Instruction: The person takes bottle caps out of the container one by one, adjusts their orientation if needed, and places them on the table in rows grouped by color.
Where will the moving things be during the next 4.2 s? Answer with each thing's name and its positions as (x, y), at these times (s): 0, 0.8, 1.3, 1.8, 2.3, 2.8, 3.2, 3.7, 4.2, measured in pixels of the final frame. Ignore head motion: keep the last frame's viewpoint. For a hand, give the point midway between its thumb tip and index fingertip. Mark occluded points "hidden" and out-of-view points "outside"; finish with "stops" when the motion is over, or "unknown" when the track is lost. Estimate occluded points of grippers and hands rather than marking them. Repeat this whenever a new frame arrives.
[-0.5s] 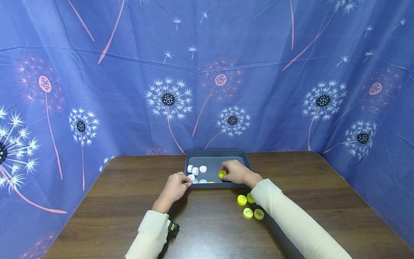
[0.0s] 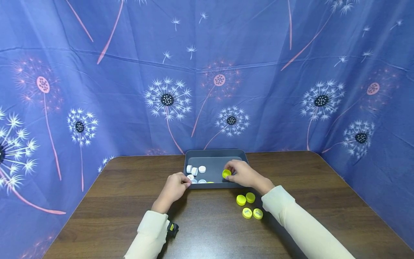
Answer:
yellow bottle cap: (226, 173) (232, 181) (235, 187) (236, 197) (233, 200) stops
right hand: (229, 176) (233, 185) (237, 191) (239, 201) (238, 205) (237, 206) (237, 207) (237, 207) (231, 196)

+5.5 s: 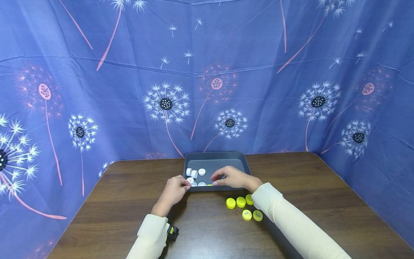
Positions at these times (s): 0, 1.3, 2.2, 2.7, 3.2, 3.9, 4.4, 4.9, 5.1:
yellow bottle cap with print: (210, 185) (209, 184) (212, 183) (213, 183) (213, 182) (217, 175) (224, 180) (231, 191) (235, 198)
right hand: (216, 183) (214, 185) (213, 186) (217, 185) (215, 183) (218, 179) (225, 183) (233, 195) (236, 202)

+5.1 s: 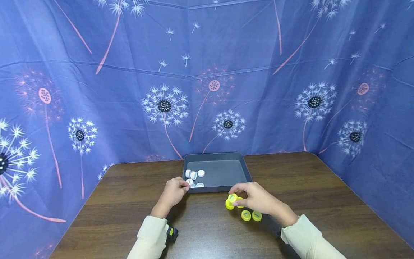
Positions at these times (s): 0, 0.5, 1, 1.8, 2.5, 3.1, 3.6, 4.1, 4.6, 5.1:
yellow bottle cap with print: (233, 198) (234, 207) (234, 215) stops
left hand: (191, 190) (191, 190) (191, 190) (191, 189) (191, 190) (191, 190) (192, 190) (191, 189) (191, 187) (191, 178)
right hand: (234, 202) (237, 212) (238, 221) (242, 222) (240, 212) (245, 190) stops

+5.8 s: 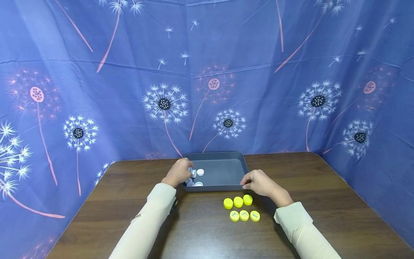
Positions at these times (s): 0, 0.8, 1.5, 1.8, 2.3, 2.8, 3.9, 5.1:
white bottle cap: (193, 173) (195, 173) (197, 171) (195, 172) (204, 181) (211, 193) (211, 203) (211, 204)
left hand: (196, 173) (199, 177) (201, 174) (200, 173) (209, 184) (218, 197) (217, 208) (211, 194)

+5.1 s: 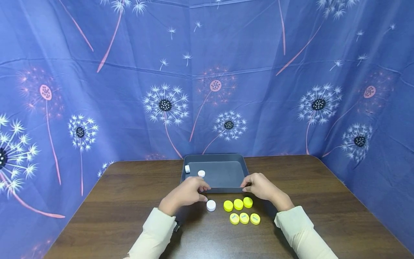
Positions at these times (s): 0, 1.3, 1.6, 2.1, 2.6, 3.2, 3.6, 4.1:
left hand: (212, 196) (207, 174) (206, 174) (205, 177) (206, 178) (205, 176) (206, 173) (209, 178)

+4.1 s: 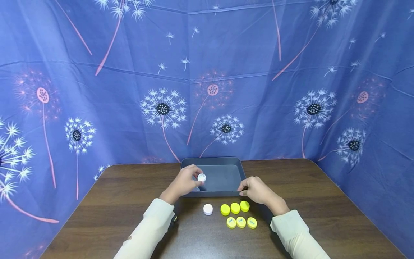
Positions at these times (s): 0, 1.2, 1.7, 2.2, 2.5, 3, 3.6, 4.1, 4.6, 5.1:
white bottle cap: (202, 178) (207, 205) (210, 220) (211, 224) stops
left hand: (206, 181) (211, 209) (213, 226) (212, 231) (212, 231) (213, 225) (205, 195) (202, 183) (203, 189) (203, 188)

